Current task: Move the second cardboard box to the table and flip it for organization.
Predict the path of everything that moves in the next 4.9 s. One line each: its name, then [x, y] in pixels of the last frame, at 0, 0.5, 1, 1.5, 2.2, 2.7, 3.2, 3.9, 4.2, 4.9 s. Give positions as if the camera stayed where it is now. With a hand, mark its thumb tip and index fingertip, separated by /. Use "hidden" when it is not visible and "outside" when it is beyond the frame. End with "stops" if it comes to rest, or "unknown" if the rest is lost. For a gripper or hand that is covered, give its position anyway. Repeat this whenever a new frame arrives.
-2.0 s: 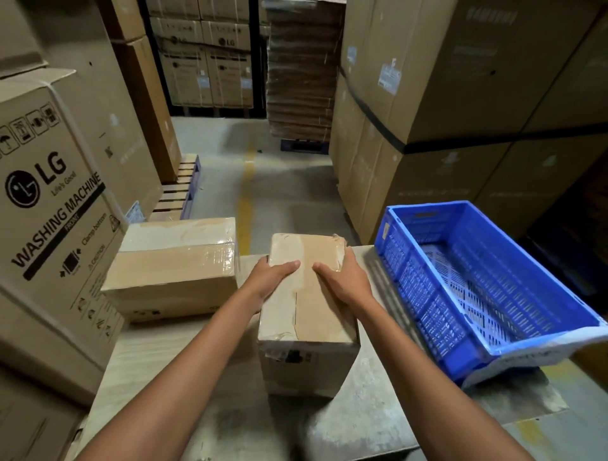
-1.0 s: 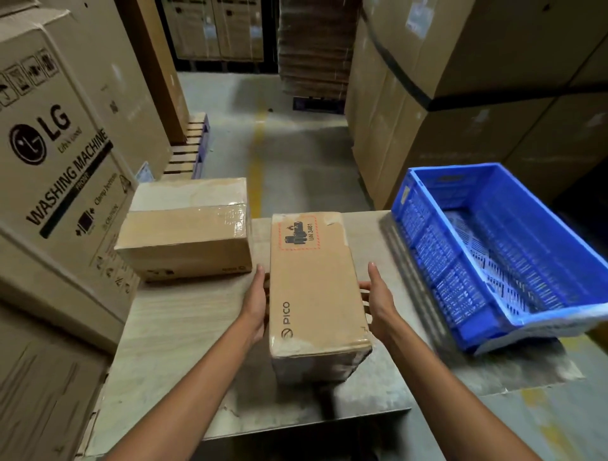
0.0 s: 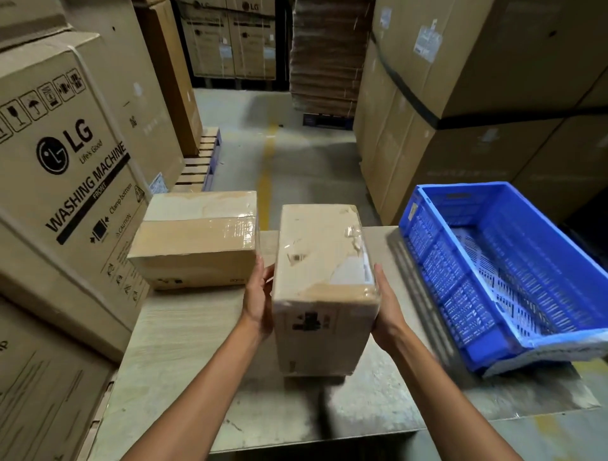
intact PICO cardboard box: [323, 288] [327, 288] [327, 288] [327, 288] [361, 287] [407, 303] [367, 262] [195, 210] [186, 195] [182, 190]
left hand: [261, 255]/[288, 264] [293, 274]/[302, 273] [325, 281]/[323, 288] [312, 245]/[317, 241] [325, 258]/[326, 252] [353, 293]/[334, 285] [276, 256]/[281, 254] [100, 198]/[102, 189] [106, 185]/[107, 176] [109, 181]/[113, 175]
right hand: [376, 263]/[345, 269] [379, 267]/[371, 265] [329, 284]/[327, 281] [323, 242]/[327, 240] [358, 246]/[371, 233] [468, 284]/[459, 295] [436, 250]/[430, 233] [261, 203]/[248, 185] [243, 190]/[236, 173] [223, 179]/[229, 159]

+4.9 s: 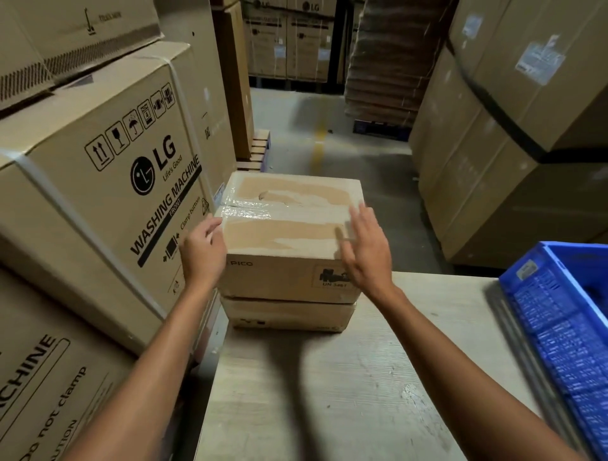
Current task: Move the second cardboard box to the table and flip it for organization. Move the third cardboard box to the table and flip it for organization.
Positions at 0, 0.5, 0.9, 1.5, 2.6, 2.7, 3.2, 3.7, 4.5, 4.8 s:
PICO cardboard box with torn hole: hidden hidden outside outside outside outside outside outside [472, 434] [472, 434]
left hand: [219, 228]/[221, 218] [349, 230]/[332, 198] outside unknown
right hand: [342, 234]/[349, 209] [382, 244]/[399, 205] unknown

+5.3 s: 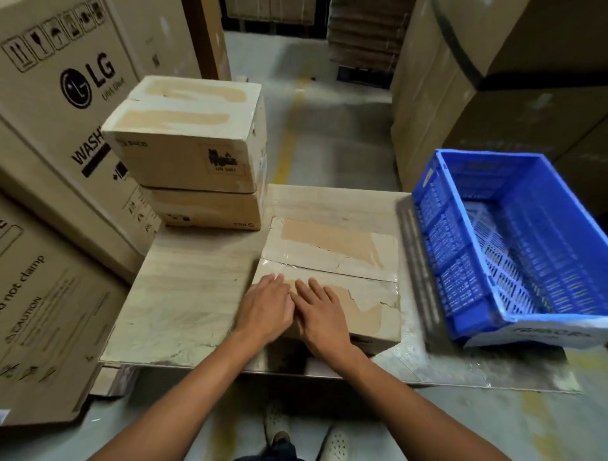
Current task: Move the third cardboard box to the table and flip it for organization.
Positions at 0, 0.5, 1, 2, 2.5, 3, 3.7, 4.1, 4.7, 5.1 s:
PICO cardboard box with torn hole: [329, 282] [329, 282] [329, 282] [329, 282] [329, 282] [322, 283] [318, 249] [320, 255] stops
left hand: [290, 292]/[290, 279] [337, 301]/[344, 275] [349, 282]/[355, 257] [298, 257]/[283, 229] [296, 284]/[295, 252] [299, 256]/[274, 227] [239, 210]/[246, 226] [285, 263]/[283, 250] [288, 257]/[281, 245] [290, 235]/[286, 219]
right hand: [294, 310]/[291, 294] [342, 300]/[349, 280] [355, 270]/[370, 252] [314, 267]/[318, 247] [341, 286]/[349, 268] [351, 273]/[375, 259] [380, 239]/[399, 248] [350, 270]/[351, 261] [294, 261]/[295, 252] [294, 239]/[297, 228]

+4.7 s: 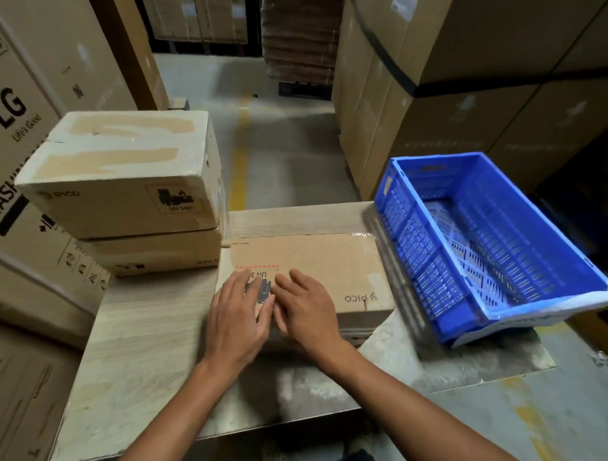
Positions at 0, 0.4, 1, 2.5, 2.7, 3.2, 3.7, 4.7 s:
PICO cardboard box with torn hole: [304, 290] [304, 290] [304, 290] [304, 290] [304, 290] [312, 265] [312, 295] [311, 294]
left hand: [270, 298]/[258, 285] [269, 274]/[259, 254] [283, 274]/[280, 249] [281, 293]/[289, 281] [251, 270]/[247, 250] [226, 219]/[249, 229] [248, 303]/[238, 290] [292, 348]/[291, 314]
right hand: [277, 301]/[276, 290] [274, 277]/[273, 262] [290, 276]/[294, 254] [318, 296]/[320, 300] [343, 275]/[354, 267] [372, 240]/[406, 219] [381, 306]/[385, 311] [302, 327]/[303, 314]

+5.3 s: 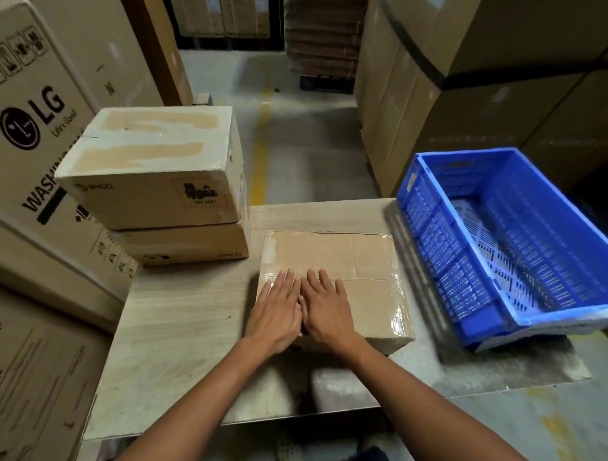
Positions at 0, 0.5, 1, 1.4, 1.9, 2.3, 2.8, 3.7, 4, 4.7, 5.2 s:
PICO cardboard box with torn hole: [333, 290] [333, 290] [333, 290] [333, 290] [333, 290] [330, 291] [337, 267] [340, 277] stops
left hand: [299, 302]/[297, 273] [349, 301]/[346, 273] [361, 271]/[363, 250] [341, 269]/[347, 244] [303, 266]/[286, 241] [285, 243]/[258, 232] [270, 232]/[257, 227] [312, 279]/[314, 269] [287, 273]/[288, 266] [323, 251]/[319, 240] [351, 262]/[354, 256]
right hand: [302, 295]/[302, 274] [356, 291]/[370, 272] [363, 269]/[370, 248] [351, 268]/[351, 244] [322, 271]/[331, 257] [373, 261]/[394, 247] [421, 238]/[417, 240] [328, 272]/[337, 292] [298, 270]/[302, 256] [327, 261]/[330, 251] [360, 259]/[359, 258]

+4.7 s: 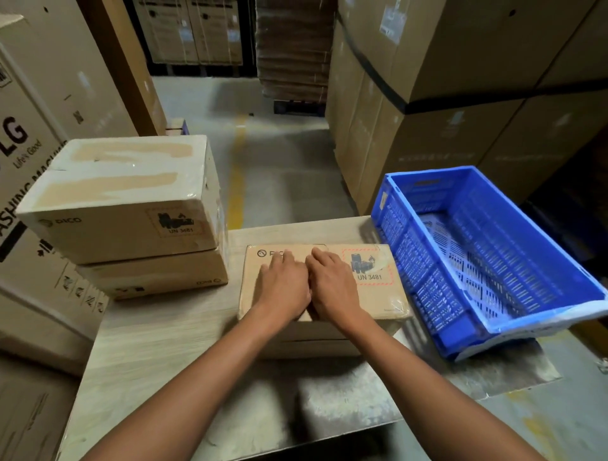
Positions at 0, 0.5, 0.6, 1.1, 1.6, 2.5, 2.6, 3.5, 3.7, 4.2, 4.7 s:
left hand: [303, 274]/[298, 263] [331, 283]/[333, 277] [346, 280]/[348, 258] [359, 294]/[343, 258] [282, 275]/[248, 255] [279, 351]/[269, 325] [293, 354]/[284, 319] [287, 309]/[280, 282] [293, 308]/[284, 282] [319, 296]/[314, 271] [290, 289]/[272, 274]
right hand: [307, 283]/[309, 273] [339, 280]/[338, 279] [353, 268]/[354, 257] [363, 293]/[360, 266] [364, 288]/[384, 272] [357, 346]/[355, 304] [342, 353]/[339, 313] [294, 319]/[300, 289] [298, 312]/[304, 287] [325, 299]/[337, 274] [343, 282]/[375, 260]

